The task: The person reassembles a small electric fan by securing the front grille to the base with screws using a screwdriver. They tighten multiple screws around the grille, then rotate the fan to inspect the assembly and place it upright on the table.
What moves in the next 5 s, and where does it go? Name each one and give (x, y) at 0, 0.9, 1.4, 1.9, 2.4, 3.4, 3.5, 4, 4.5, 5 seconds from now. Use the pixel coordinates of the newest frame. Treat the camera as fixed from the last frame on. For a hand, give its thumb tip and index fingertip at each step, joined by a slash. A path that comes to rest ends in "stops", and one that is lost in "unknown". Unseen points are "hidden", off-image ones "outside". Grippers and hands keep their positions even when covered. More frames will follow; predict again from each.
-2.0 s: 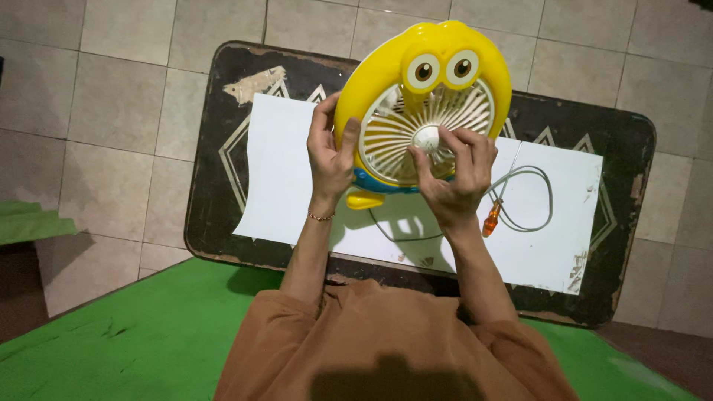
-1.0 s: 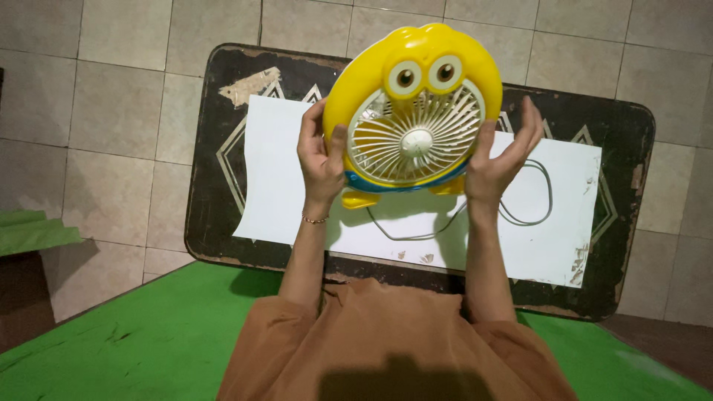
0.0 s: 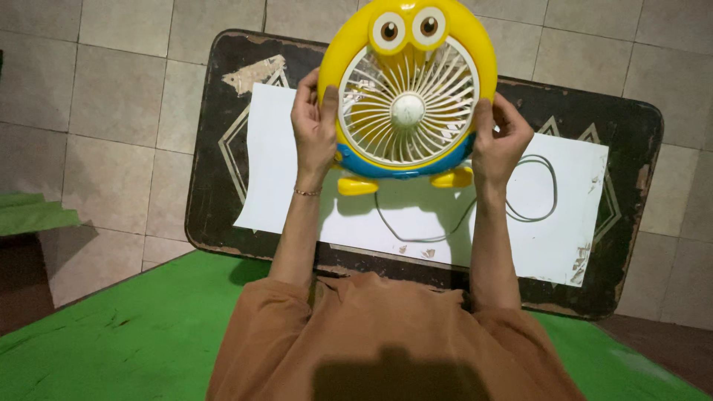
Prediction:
yellow cartoon electric fan: (408, 95) (409, 116) (375, 109) (374, 84) (388, 78) (371, 112) (367, 113) (358, 76) (379, 62) (362, 60)
gray power cord with plug: (528, 192) (528, 192) (528, 192) (528, 192) (528, 192) (498, 93) (486, 111) (485, 123) (435, 237) (433, 234)
left hand: (334, 89)/(331, 71) (352, 147)/(337, 103) (389, 192)/(328, 129) (331, 147)/(313, 103) (319, 97)/(321, 73) (300, 88)/(314, 75) (296, 86)/(310, 70) (263, 74)/(285, 64) (293, 54)/(309, 71) (250, 47)/(298, 48)
right hand: (484, 101)/(483, 93) (449, 173)/(472, 147) (389, 198)/(402, 183) (441, 121)/(463, 78) (444, 129)/(457, 98) (483, 120)/(487, 110) (466, 131)/(489, 110) (446, 155)/(449, 127) (423, 229)/(415, 214) (415, 224)/(405, 210)

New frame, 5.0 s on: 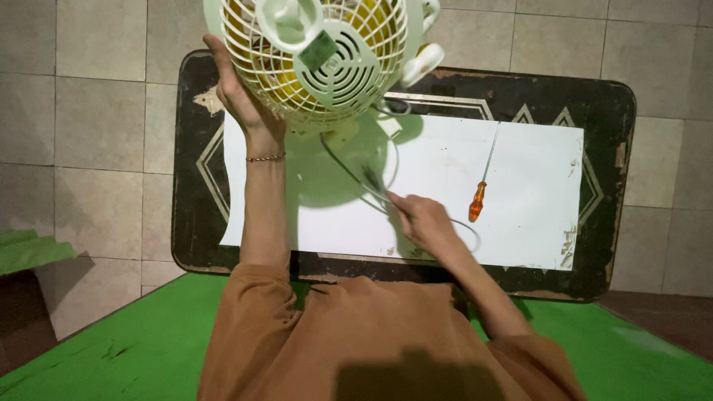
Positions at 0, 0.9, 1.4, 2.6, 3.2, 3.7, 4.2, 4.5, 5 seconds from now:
yellow cartoon electric fan: (320, 50) (311, 60) (329, 86) (330, 106) (353, 92) stops
gray power cord with plug: (399, 205) (477, 149) (453, 135) (425, 129) (439, 135) (445, 145) stops
left hand: (205, 43)/(254, 43) (214, 66)/(248, 69) (243, 83)/(265, 63) (256, 122)/(263, 93) (280, 91)/(283, 52) (346, 192)/(328, 180) (386, 230)/(371, 198) stops
right hand: (393, 208)/(382, 196) (508, 160)/(513, 141) (473, 152)/(482, 128) (421, 121)/(444, 107) (443, 130)/(461, 128) (416, 184)/(439, 154) (396, 228)/(404, 194) stops

